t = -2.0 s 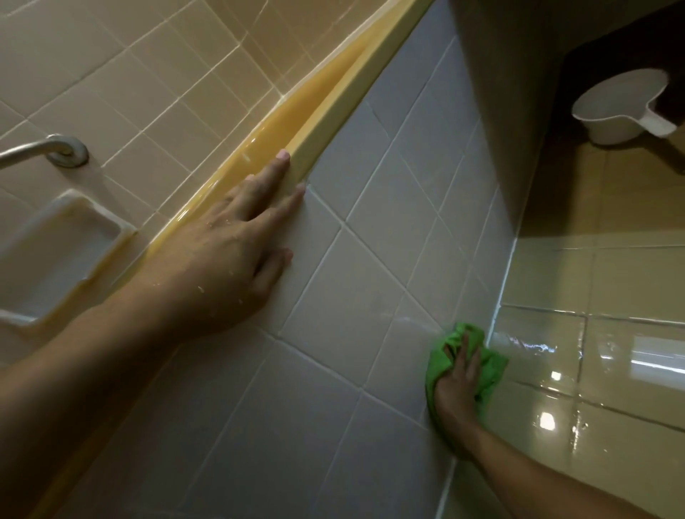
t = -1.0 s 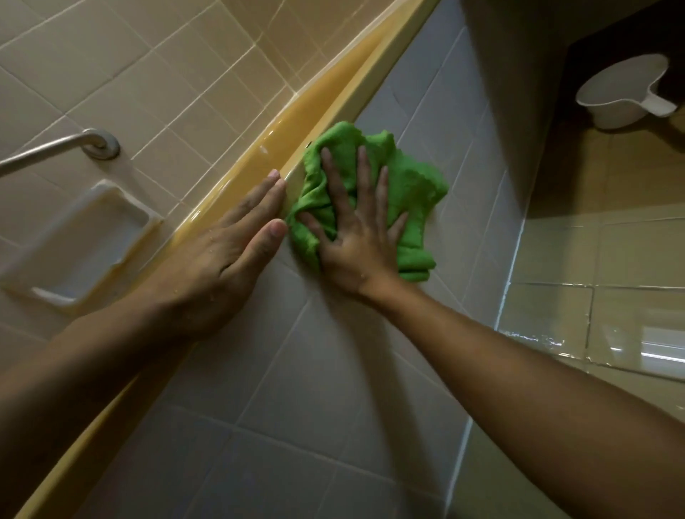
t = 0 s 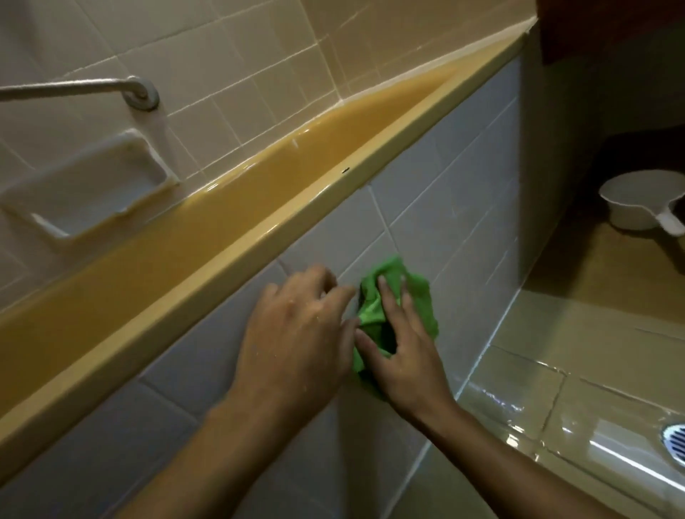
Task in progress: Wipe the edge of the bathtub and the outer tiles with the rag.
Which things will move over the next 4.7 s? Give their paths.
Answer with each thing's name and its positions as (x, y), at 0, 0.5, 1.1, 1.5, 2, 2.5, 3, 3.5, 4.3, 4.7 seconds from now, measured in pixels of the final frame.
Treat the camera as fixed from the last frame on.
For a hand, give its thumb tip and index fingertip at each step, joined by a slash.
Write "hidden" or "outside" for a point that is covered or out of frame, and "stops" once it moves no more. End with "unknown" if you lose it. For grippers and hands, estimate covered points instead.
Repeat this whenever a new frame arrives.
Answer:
green rag: (394, 319) (398, 285) (309, 278) (305, 299) (309, 304) (327, 296) (350, 298) (344, 363) (281, 345) (377, 377)
left hand: (356, 321)/(353, 295) (357, 281)/(367, 286) (219, 281)/(224, 266) (195, 317)/(217, 297) (322, 309)/(228, 323) (333, 288)/(271, 304) (347, 271)/(284, 295) (358, 311)/(289, 355) (309, 272)/(224, 310) (364, 324)/(320, 381)
right hand: (352, 333)/(381, 272) (391, 287)/(380, 231) (344, 249)/(329, 214) (335, 263)/(325, 228) (325, 269)/(302, 244) (341, 242)/(321, 222) (345, 210)/(282, 194) (353, 234)/(263, 223) (354, 244)/(269, 231) (352, 248)/(269, 231)

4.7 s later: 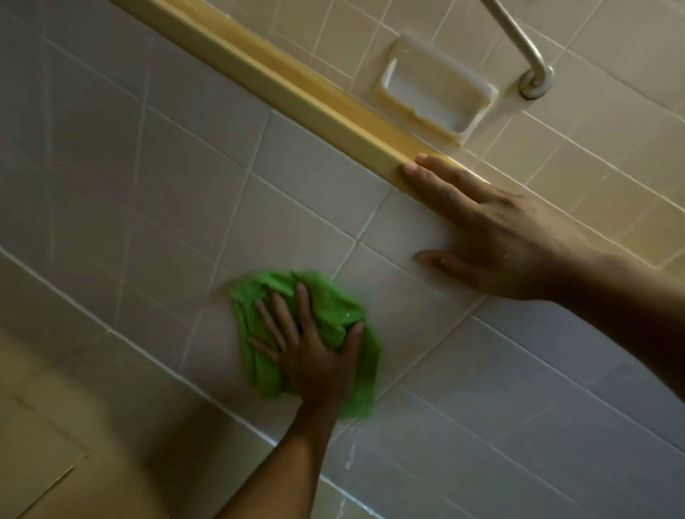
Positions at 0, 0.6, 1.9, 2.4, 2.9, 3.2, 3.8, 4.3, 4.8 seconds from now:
green rag: (306, 337) (282, 407) (188, 224) (174, 314) (181, 321) (160, 193) (171, 126) (120, 147) (100, 271)
left hand: (356, 315)/(296, 281) (281, 361)/(259, 380) (215, 175)/(167, 174) (170, 276)/(139, 294) (170, 281)/(147, 306) (173, 131)/(127, 142) (229, 91)/(165, 55) (139, 89)/(90, 89) (95, 231)/(75, 250)
right hand: (427, 258)/(416, 165) (427, 257)/(417, 165) (340, 192)/(326, 106) (287, 173)/(258, 75) (286, 172)/(259, 71) (289, 170)/(264, 76) (285, 174)/(262, 57) (234, 141)/(202, 30) (216, 131)/(180, 28)

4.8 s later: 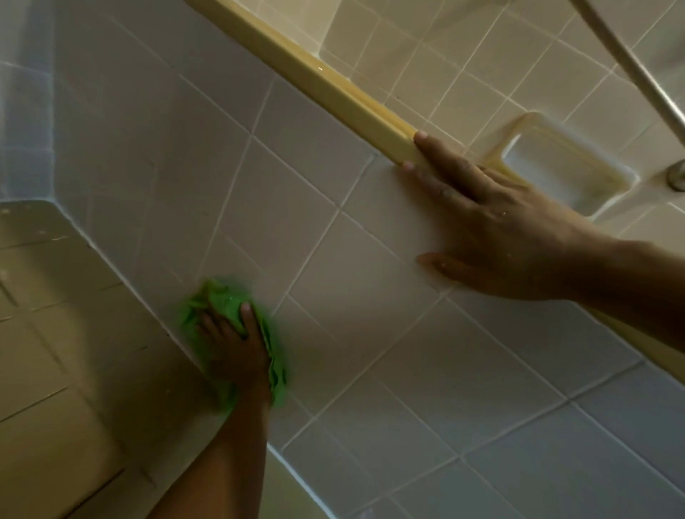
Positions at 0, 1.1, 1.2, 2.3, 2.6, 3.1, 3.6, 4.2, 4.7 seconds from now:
green rag: (233, 342) (313, 241) (309, 210) (200, 333) (221, 333) (263, 232) (279, 158) (196, 219) (199, 329)
left hand: (240, 305)/(211, 314) (362, 199)/(297, 176) (361, 162)/(295, 141) (203, 299)/(212, 317) (214, 292)/(193, 306) (294, 183)/(249, 176) (321, 111)/(269, 86) (216, 174)/(180, 173) (200, 285)/(183, 305)
right hand: (428, 259)/(418, 157) (426, 259)/(422, 146) (424, 258)/(424, 144) (365, 223)/(358, 106) (360, 222)/(346, 105) (358, 188)/(349, 94) (352, 197)/(344, 89) (340, 190)/(333, 89) (338, 184)/(320, 80)

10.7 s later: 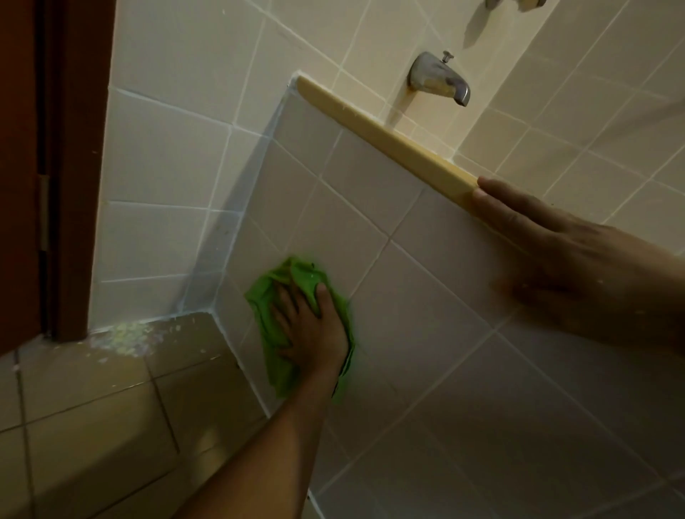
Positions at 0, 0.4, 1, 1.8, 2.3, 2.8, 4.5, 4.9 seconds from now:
green rag: (301, 324) (323, 316) (371, 299) (336, 197) (287, 261) (262, 367) hidden hidden

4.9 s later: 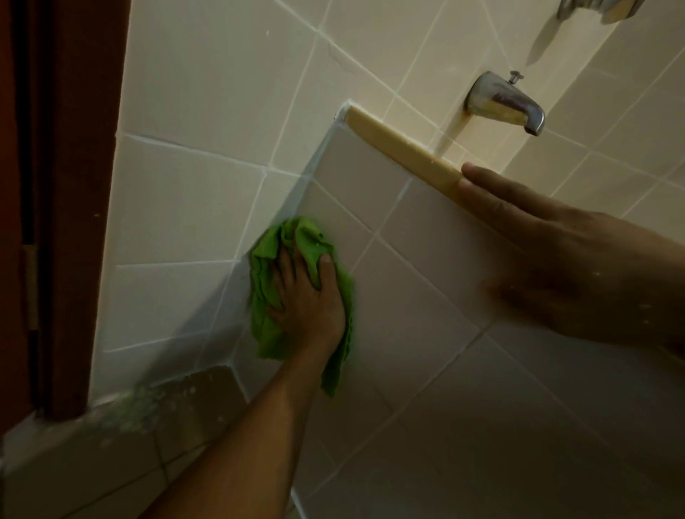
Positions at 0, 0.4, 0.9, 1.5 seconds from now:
green rag: hidden hidden (330, 444) (484, 285)

